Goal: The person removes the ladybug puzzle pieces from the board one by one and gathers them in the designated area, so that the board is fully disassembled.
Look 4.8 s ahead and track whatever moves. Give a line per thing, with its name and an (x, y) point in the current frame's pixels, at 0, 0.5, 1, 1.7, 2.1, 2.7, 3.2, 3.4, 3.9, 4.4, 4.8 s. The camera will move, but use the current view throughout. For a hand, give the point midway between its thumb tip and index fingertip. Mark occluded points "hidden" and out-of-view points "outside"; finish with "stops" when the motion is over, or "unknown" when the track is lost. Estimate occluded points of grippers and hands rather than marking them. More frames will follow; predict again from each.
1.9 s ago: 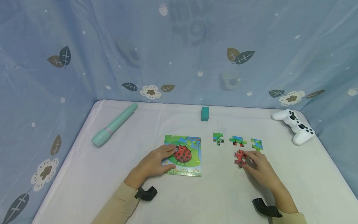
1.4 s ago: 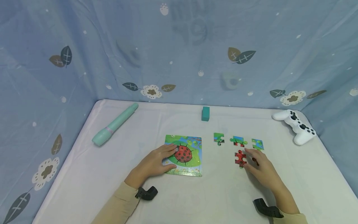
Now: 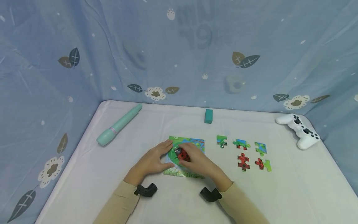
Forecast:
green puzzle piece with ladybug face: (176, 155) (176, 155) (176, 155) (176, 155) (177, 154) (195, 148) (221, 156) (224, 159) stops
right hand: (179, 155) (177, 157) (177, 157) (177, 155) (178, 156) (197, 150) (224, 157) (226, 159) (227, 160) (227, 159) (220, 161)

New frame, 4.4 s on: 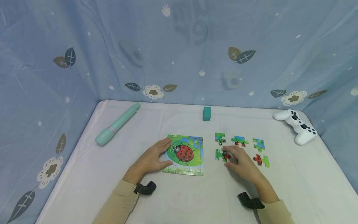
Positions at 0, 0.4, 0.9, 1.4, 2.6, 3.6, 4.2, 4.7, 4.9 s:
light green corner puzzle piece: (195, 166) (195, 166) (195, 166) (195, 166) (195, 166) (210, 161) (254, 173) (266, 178) (266, 178)
right hand: (225, 157) (219, 158) (201, 163) (194, 164) (195, 164) (211, 161) (254, 172) (266, 178) (264, 179)

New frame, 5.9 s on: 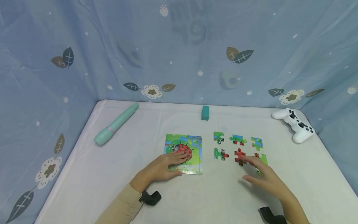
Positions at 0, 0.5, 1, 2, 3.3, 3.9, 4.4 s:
green edge puzzle piece with ladybug legs: (183, 167) (183, 167) (183, 167) (182, 165) (232, 170) (242, 175) (242, 175)
left hand: (186, 168) (180, 165) stops
right hand: (242, 168) (200, 167) (183, 165) (181, 168) (232, 172) (243, 178) (244, 176)

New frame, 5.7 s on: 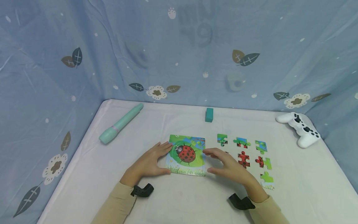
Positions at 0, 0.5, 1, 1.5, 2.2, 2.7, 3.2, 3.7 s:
green corner puzzle piece with grass: (175, 166) (175, 166) (175, 166) (175, 166) (175, 166) (175, 164) (177, 160) (194, 160)
right hand: (206, 162) (181, 162) (175, 162) (176, 162) (175, 163) (176, 162) (178, 158) (196, 159)

